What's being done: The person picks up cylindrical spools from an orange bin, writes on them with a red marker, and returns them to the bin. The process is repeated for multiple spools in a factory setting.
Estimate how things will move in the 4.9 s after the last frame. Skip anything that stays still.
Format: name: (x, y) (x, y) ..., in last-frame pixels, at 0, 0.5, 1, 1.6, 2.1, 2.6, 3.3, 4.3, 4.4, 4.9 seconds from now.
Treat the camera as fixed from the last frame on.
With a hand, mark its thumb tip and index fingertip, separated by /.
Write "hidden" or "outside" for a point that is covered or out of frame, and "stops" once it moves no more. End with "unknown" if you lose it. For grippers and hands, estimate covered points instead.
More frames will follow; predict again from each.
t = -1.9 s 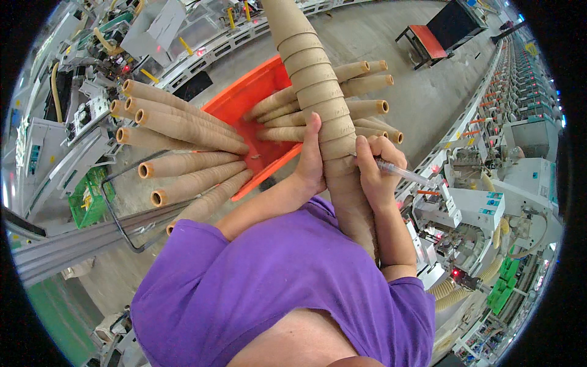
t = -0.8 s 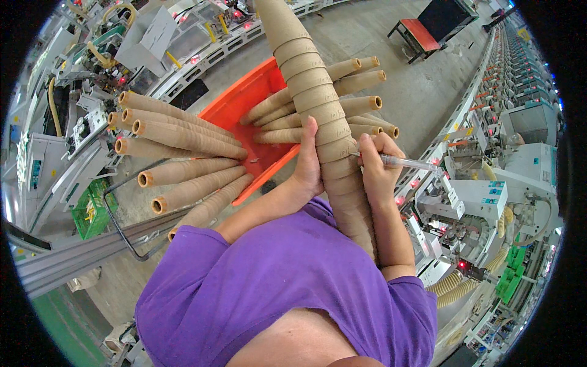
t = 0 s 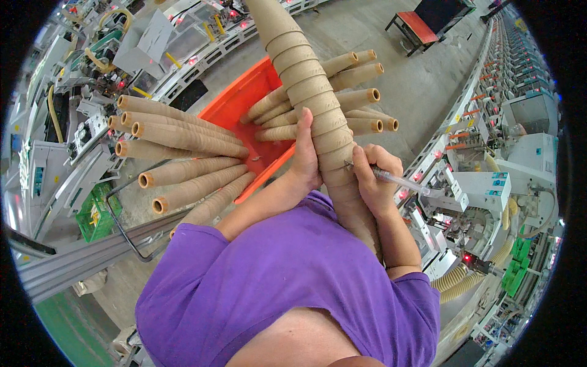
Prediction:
clear marker pen: (391, 178) (395, 173) (394, 169) (396, 166) (391, 183) (396, 176) (397, 175) (392, 173) stops
left hand: (294, 109)/(343, 123) (297, 109)/(342, 120) (295, 110)/(342, 123) (295, 107)/(340, 121) (294, 104)/(338, 117) (295, 105)/(338, 118) (292, 105)/(335, 117) (283, 90)/(327, 102) stops
right hand: (356, 149)/(365, 169) (364, 146)/(370, 165) (366, 143)/(372, 164) (368, 141)/(374, 162) (359, 157)/(365, 173) (368, 152)/(374, 174) (372, 151)/(377, 172) (360, 150)/(368, 169) (361, 150)/(369, 169) (365, 148)/(370, 169)

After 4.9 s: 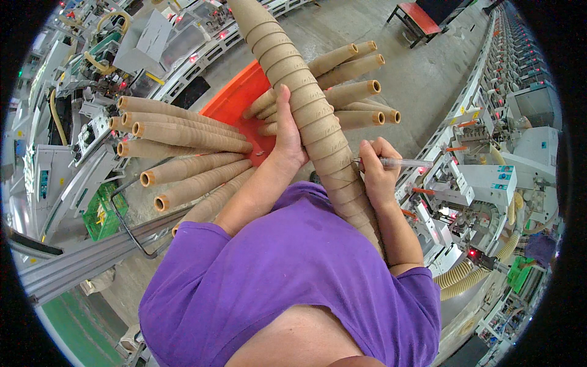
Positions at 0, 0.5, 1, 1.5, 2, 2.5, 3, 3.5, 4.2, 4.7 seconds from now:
long stack of nested cardboard cones: (312, 109) (307, 110) (304, 112) (304, 114) (302, 114) (297, 113) (298, 113) (299, 114) (289, 110) (290, 110)
clear marker pen: (394, 162) (390, 170) (391, 170) (390, 168) (393, 165) (385, 179) (387, 174) (390, 170) (383, 182) (385, 176)
left hand: (276, 86)/(322, 95) (266, 78)/(315, 87) (261, 81)/(310, 88) (261, 82)/(311, 93) (257, 80)/(308, 92) (252, 79)/(304, 88) (253, 80)/(303, 91) (253, 80)/(303, 91) (244, 73)/(290, 82) (245, 73)/(290, 81)
right hand: (364, 141)/(370, 163) (357, 150)/(366, 170) (357, 150)/(364, 169) (359, 149)/(364, 170) (360, 147)/(367, 167) (352, 160)/(363, 180) (355, 157)/(364, 176) (358, 154)/(366, 174) (349, 164)/(354, 179) (353, 157)/(361, 176)

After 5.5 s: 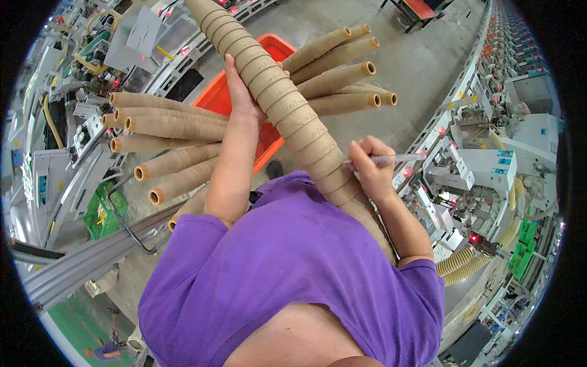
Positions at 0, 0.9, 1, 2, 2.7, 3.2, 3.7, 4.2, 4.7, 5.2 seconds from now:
long stack of nested cardboard cones: (280, 97) (276, 99) (275, 99) (277, 103) (278, 104) (278, 105) (275, 106) stops
clear marker pen: (384, 160) (380, 158) (380, 158) (380, 175) (383, 169) (384, 162) (380, 174) (382, 171) (385, 164) (380, 178)
left hand: (224, 57)/(271, 59) (219, 57)/(267, 59) (219, 57)/(267, 59) (220, 59)/(265, 60) (220, 61)/(264, 61) (220, 61)/(263, 62) (213, 56)/(254, 56) (213, 58)/(254, 59) (211, 59)/(252, 59) (209, 59)/(247, 58)
right hand: (348, 144)/(357, 162) (345, 142)/(355, 161) (344, 142)/(354, 161) (344, 159)/(358, 175) (348, 155)/(359, 172) (351, 149)/(361, 168) (344, 161)/(353, 174) (350, 156)/(358, 173) (352, 151)/(361, 170) (346, 168)/(356, 181)

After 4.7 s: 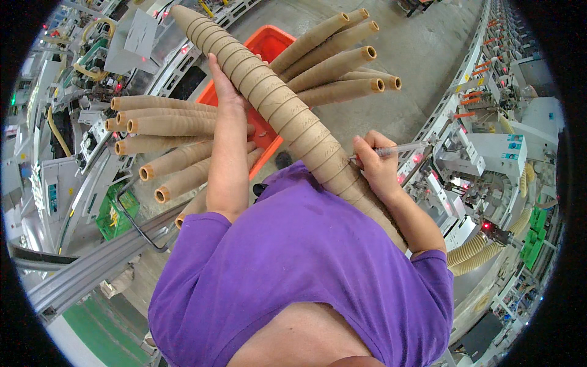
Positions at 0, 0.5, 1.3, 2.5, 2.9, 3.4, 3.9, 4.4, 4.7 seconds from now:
long stack of nested cardboard cones: (275, 99) (273, 99) (273, 104) (272, 107) stops
clear marker pen: (390, 150) (385, 165) (387, 161) (393, 170) (394, 167) (392, 164) (394, 178) (398, 172) (396, 172)
left hand: (206, 55)/(248, 51) (204, 55)/(243, 51) (205, 58)/(242, 54) (202, 61)/(238, 55) stops
right hand: (355, 138)/(366, 158) (349, 156)/(361, 170) (354, 150)/(367, 167) (358, 161)/(369, 176) (361, 158)/(375, 175) (363, 157)/(374, 174) (360, 172)/(372, 184) (366, 165)/(375, 182) (364, 163)/(376, 180)

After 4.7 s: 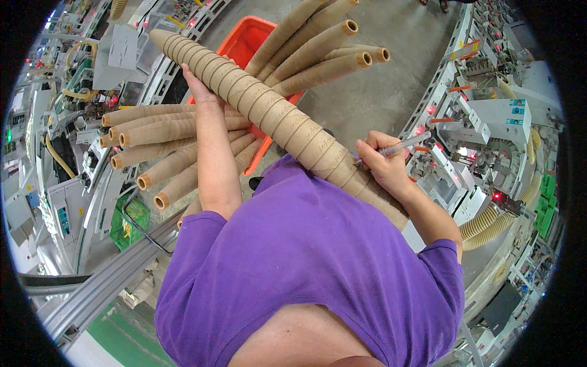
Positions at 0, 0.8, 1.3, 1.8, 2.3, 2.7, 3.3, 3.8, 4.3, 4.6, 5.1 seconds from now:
long stack of nested cardboard cones: (259, 100) (258, 103) (255, 105) (255, 106) (255, 107) (254, 109) (250, 93) stops
left hand: (181, 66)/(217, 53) (180, 68)/(214, 54) (175, 67)/(207, 53) (176, 69)/(205, 54) (175, 70)/(208, 55) (172, 72)/(208, 55) (185, 61)/(221, 46) (186, 63)/(222, 47) (185, 62)/(220, 45) stops
right hand: (357, 143)/(372, 160) (358, 140)/(375, 158) (359, 154)/(375, 169) (361, 151)/(376, 167) (361, 148)/(375, 164) (362, 146)/(378, 164) (347, 150)/(360, 158) (346, 146)/(359, 159) (349, 136)/(362, 152) stops

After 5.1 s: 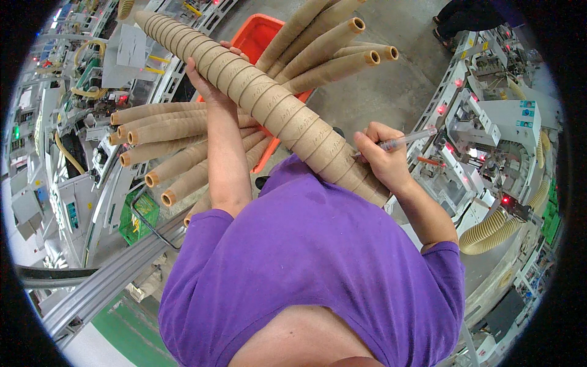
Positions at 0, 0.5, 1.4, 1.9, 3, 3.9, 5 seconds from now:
clear marker pen: (395, 142) (397, 142) (406, 161) (405, 154) (413, 169) (413, 164) (420, 176)
right hand: (356, 136)/(371, 152) (359, 135)/(375, 152) (368, 152)/(385, 167) (368, 148)/(384, 164) (376, 161)/(389, 175) (377, 158)/(390, 173) (384, 171)/(398, 183)

